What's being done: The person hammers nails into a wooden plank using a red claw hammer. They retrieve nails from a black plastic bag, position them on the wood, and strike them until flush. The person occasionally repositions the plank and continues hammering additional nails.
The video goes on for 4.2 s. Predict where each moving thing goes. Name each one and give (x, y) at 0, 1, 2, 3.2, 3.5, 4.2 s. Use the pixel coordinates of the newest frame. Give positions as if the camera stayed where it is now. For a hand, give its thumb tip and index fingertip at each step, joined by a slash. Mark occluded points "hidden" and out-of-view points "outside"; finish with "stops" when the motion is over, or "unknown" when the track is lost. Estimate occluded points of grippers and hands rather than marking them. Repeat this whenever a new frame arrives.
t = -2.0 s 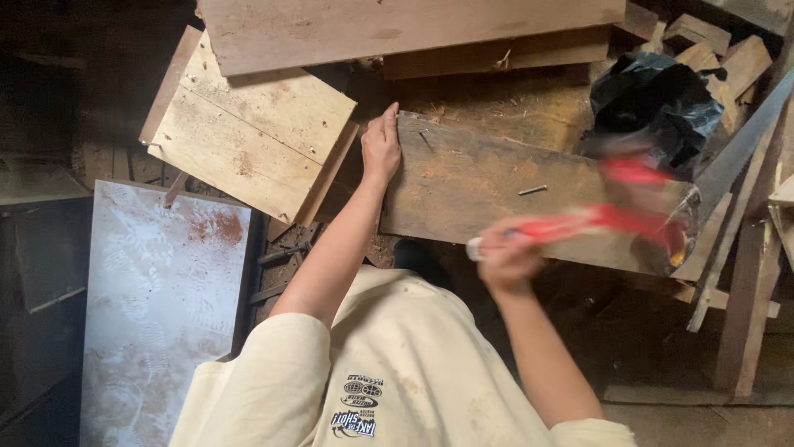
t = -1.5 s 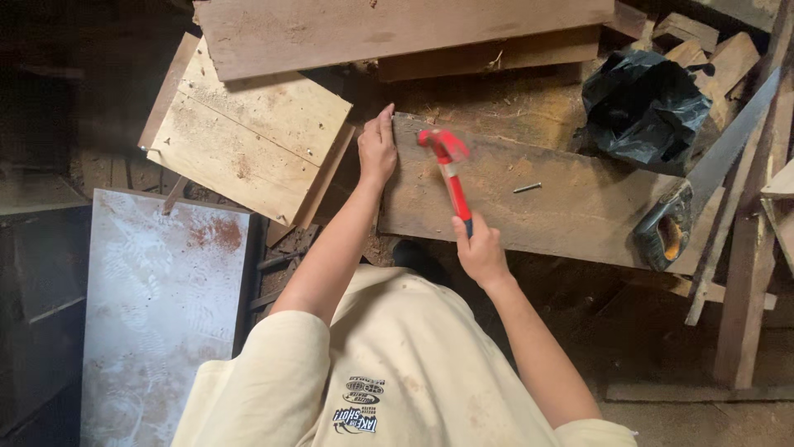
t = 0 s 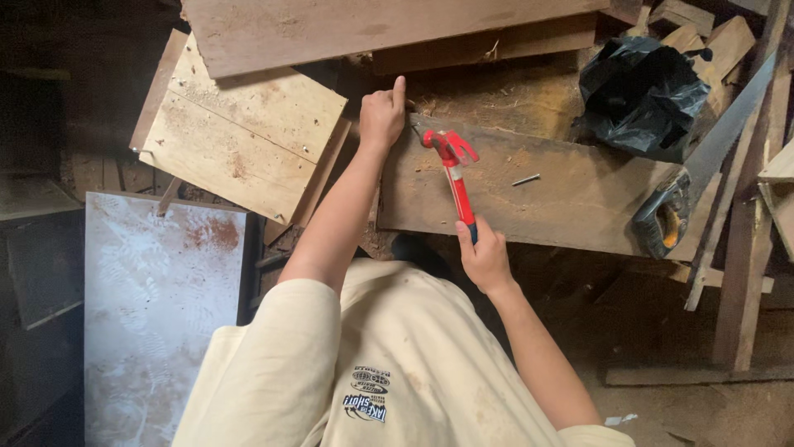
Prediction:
red claw hammer: (458, 189) (474, 181) (465, 176) (471, 174) (470, 177) (520, 231)
left hand: (402, 79)/(400, 104) (396, 103)/(396, 101) (416, 170)/(378, 129) (419, 185)/(381, 147) (411, 168)/(387, 131) (396, 164)/(387, 133)
right hand: (457, 222)/(465, 230) (469, 210)/(468, 218) (467, 206)/(469, 213) (470, 206)/(471, 214) (464, 216)/(468, 217) (471, 234)/(472, 227)

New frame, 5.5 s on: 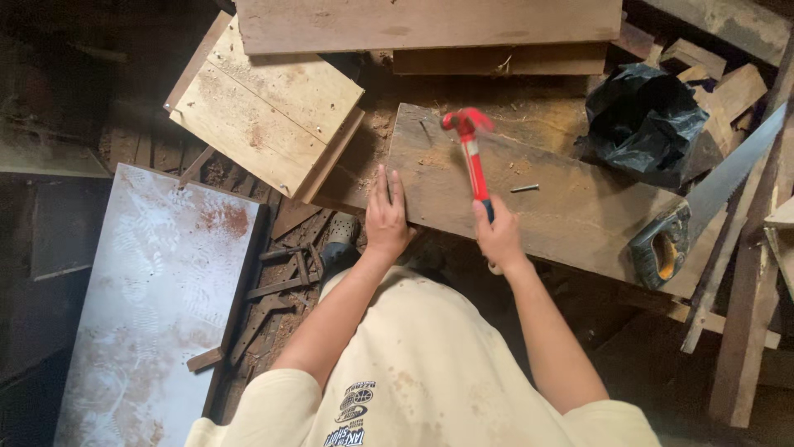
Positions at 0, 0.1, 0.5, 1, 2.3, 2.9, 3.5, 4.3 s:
red claw hammer: (475, 171) (482, 154) (482, 143) (479, 143) (489, 146) (489, 146) (489, 143) (497, 146)
left hand: (416, 227)/(391, 171) (415, 227)/(392, 172) (417, 227)/(393, 174) (419, 227)/(394, 175) (417, 225)/(382, 177) (418, 229)/(382, 176) (423, 222)/(392, 157) (413, 144)/(393, 118)
right hand: (476, 202)/(479, 205) (483, 189)/(484, 195) (485, 168)/(490, 178) (484, 170)/(488, 179) (492, 175)/(493, 183) (493, 174)/(494, 182) (491, 173)/(490, 180) (497, 184)/(499, 189)

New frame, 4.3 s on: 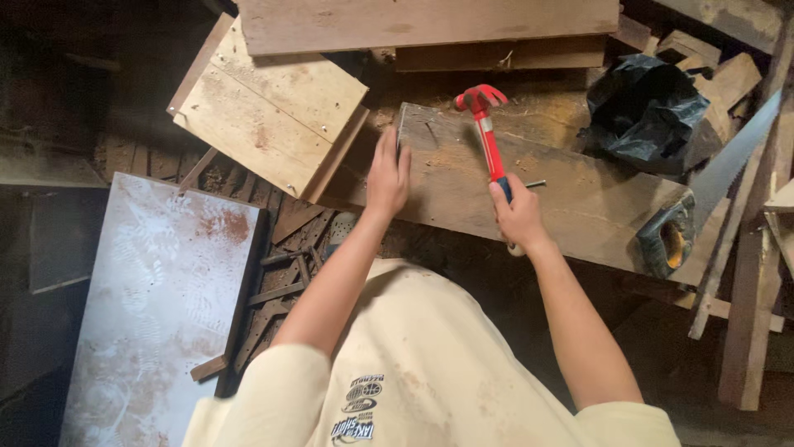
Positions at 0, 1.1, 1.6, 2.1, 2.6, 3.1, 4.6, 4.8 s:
red claw hammer: (491, 149) (477, 184) (475, 179) (534, 173) (479, 175) (474, 184) (455, 178) (471, 177)
left hand: (408, 150)/(387, 124) (397, 128)/(401, 123) (407, 74)/(405, 98) (401, 79)/(403, 101) (403, 78)/(404, 100) (402, 84)/(403, 102) (404, 85)/(407, 107) (401, 85)/(410, 108)
right hand: (492, 186)/(495, 191) (471, 214)/(476, 216) (474, 212)/(478, 211) (491, 191)/(497, 179) (472, 211)/(480, 207) (459, 212)/(469, 205) (453, 204)/(464, 204) (461, 203)/(469, 211)

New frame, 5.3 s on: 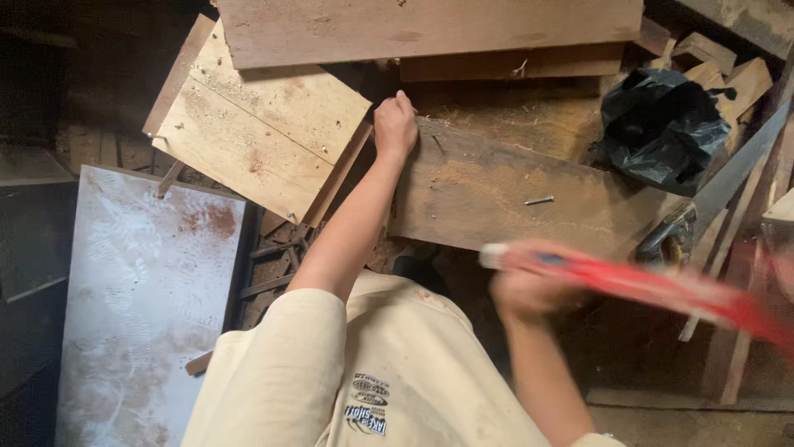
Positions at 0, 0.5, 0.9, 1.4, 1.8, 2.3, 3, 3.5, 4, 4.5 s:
red claw hammer: (639, 288) (481, 189) (497, 199) (476, 192) (491, 188) (601, 204) (482, 187) (500, 199) (509, 209) (512, 217)
dark brown wooden plank: (541, 201) (542, 203) (543, 204) (540, 204) (541, 205) (542, 203) (547, 203) (559, 208) (578, 206) (576, 208)
left hand: (402, 90)/(411, 111) (400, 90)/(412, 112) (400, 92)/(413, 114) (401, 91)/(413, 113) (402, 90)/(412, 110) (402, 87)/(414, 110) (406, 87)/(418, 107) (412, 143)/(409, 120) (438, 175)/(435, 147) (441, 182)/(435, 146)
right hand: (544, 254)/(538, 239) (469, 229)/(471, 231) (464, 219)/(474, 216) (468, 230)/(467, 231) (473, 229)/(473, 232) (544, 254)/(536, 236) (466, 222)/(467, 227) (498, 225)/(483, 227) (504, 233)/(488, 231) (503, 236)/(489, 237)

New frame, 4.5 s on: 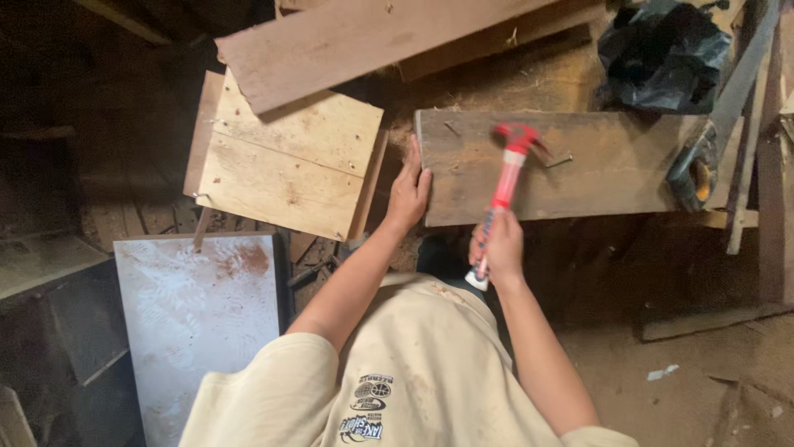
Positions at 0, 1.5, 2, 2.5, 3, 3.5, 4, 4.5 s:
red claw hammer: (505, 187) (578, 149) (587, 159) (575, 147) (561, 133) stops
dark brown wooden plank: (568, 164) (560, 162) (554, 166) (534, 169) (510, 180) (503, 175) stops
left hand: (428, 169)/(414, 136) (416, 169)/(403, 136) (418, 192)/(388, 164) (442, 233)/(384, 208) (432, 233)/(388, 211) (428, 223)/(383, 214) (435, 225)/(386, 213) (437, 224)/(386, 214)
right hand: (501, 208)/(487, 213) (560, 180)/(568, 179) (590, 185)/(607, 168) (472, 122)/(478, 91) (426, 129)/(441, 114) stops

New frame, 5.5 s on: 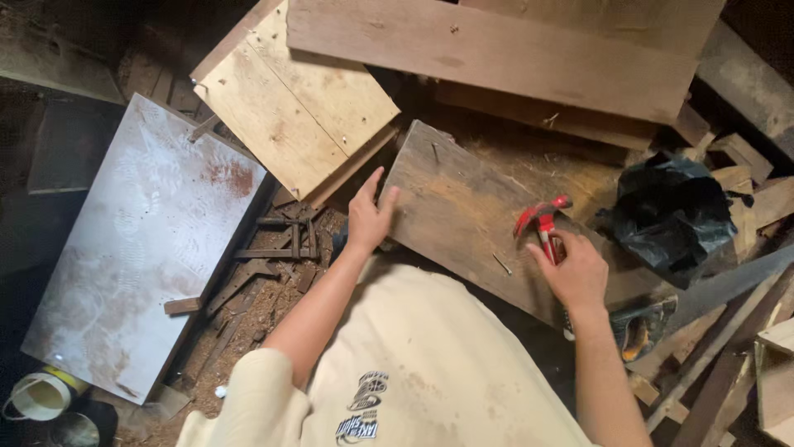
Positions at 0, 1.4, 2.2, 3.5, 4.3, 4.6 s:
red claw hammer: (551, 252) (534, 234) (551, 256) (453, 215) (482, 203) (451, 207)
dark brown wooden plank: (515, 233) (487, 235) (513, 235) (520, 239) (517, 239) (518, 233)
left hand: (397, 188)/(379, 164) (394, 252)/(370, 194) (401, 185)/(388, 161) (393, 154)/(392, 158) (390, 154)/(387, 155) (390, 151)/(390, 151)
right hand: (531, 245)/(554, 233) (426, 196)/(439, 133) (528, 263)/(559, 251) (440, 238)/(442, 227) (458, 226)/(468, 224) (441, 235)/(451, 229)

